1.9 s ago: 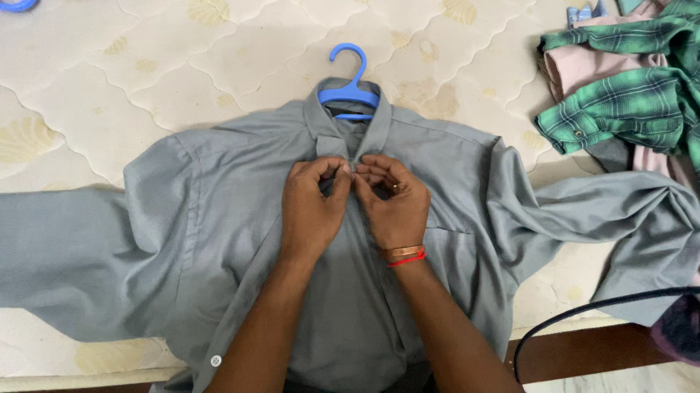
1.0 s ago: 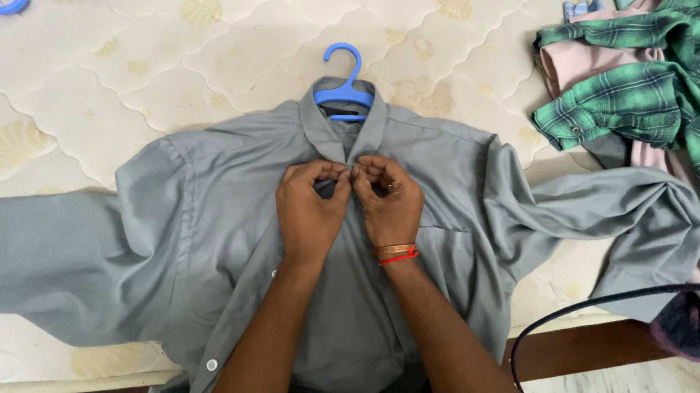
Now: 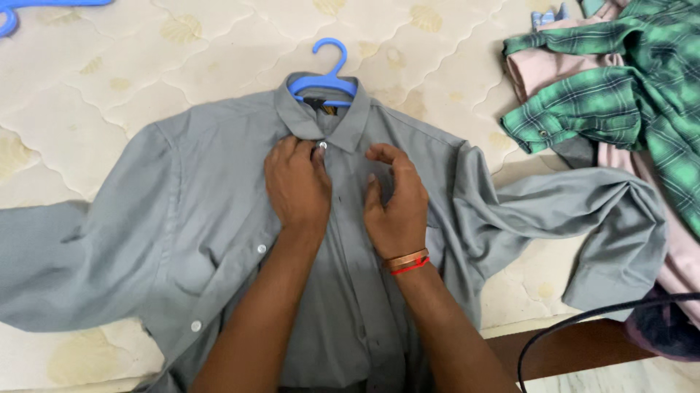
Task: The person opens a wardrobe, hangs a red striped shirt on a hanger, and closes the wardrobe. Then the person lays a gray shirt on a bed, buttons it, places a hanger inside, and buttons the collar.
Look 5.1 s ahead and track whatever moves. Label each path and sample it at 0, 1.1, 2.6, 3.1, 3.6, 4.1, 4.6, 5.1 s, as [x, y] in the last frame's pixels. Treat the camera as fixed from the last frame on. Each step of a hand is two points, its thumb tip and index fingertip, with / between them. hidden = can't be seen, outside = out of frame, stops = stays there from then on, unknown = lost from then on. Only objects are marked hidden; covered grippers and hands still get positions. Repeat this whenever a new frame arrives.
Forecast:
gray button-up shirt: [328, 240] [287, 227] [293, 252] [308, 246] [316, 237] stops
left hand: [320, 149]/[314, 144] [209, 281]/[177, 241] [260, 216]/[254, 188] [306, 219]/[293, 200] [320, 184]/[310, 178] [316, 179]/[310, 182] [315, 179]/[306, 177] [321, 179]/[318, 169]
right hand: [373, 178]/[377, 149] [468, 167]/[496, 168] [349, 236]/[326, 200] [345, 214]/[337, 192] [338, 208]/[332, 182] [341, 208]/[338, 177] [340, 212]/[326, 179] [335, 212]/[333, 174]

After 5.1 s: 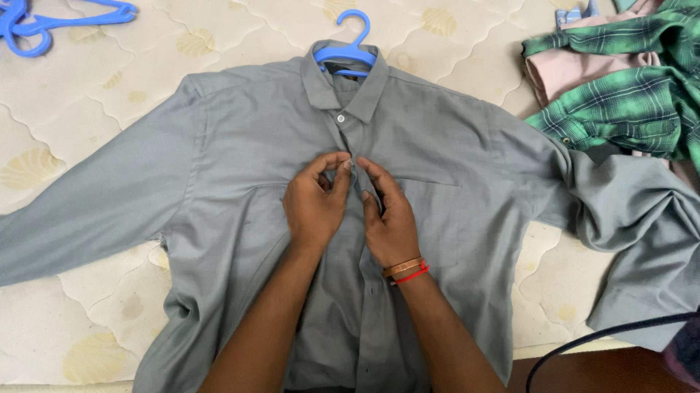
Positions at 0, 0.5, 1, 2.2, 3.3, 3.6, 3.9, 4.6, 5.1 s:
gray button-up shirt: [345, 222] [346, 223] [347, 224] [347, 226] [327, 252] [320, 253] [317, 277] [341, 260] [339, 267]
left hand: [349, 164]/[346, 156] [356, 163]/[349, 155] [347, 164]/[344, 159] [344, 167]/[342, 166] [291, 282]/[266, 235] [273, 343]/[248, 280] [246, 365]/[241, 339] [328, 265]/[332, 237] [334, 252]/[324, 228]
right hand: [363, 196]/[361, 159] [357, 194]/[369, 160] [352, 194]/[365, 161] [352, 199]/[359, 167] [347, 284]/[338, 221] [340, 311]/[322, 253] [358, 319]/[356, 266] [353, 294]/[340, 277] [348, 275]/[350, 238]

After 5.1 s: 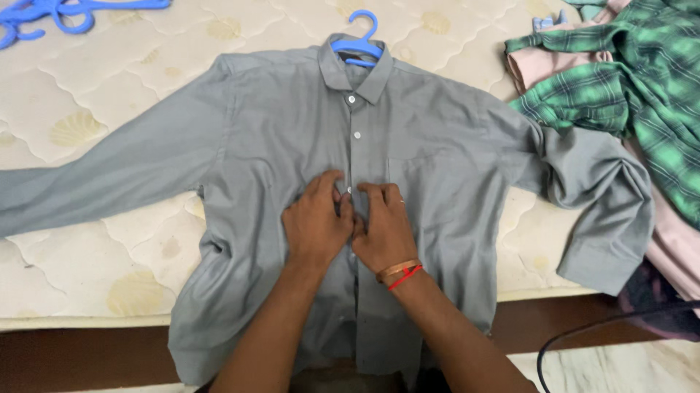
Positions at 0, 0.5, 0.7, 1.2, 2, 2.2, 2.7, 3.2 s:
gray button-up shirt: [350, 207] [355, 199] [355, 199] [354, 202] [356, 200] [357, 201] stops
left hand: [346, 195]/[338, 174] [349, 195]/[349, 182] [354, 194]/[348, 183] [361, 191]/[357, 186] [365, 187]/[365, 177] [364, 187]/[365, 179] [366, 184]/[366, 176] [367, 180]/[366, 180]
right hand: [357, 216]/[361, 182] [380, 201]/[372, 164] [368, 197]/[375, 172] [382, 186]/[383, 179] [378, 188]/[376, 180] [377, 188]/[375, 181] [377, 186]/[375, 178] [370, 188]/[370, 183]

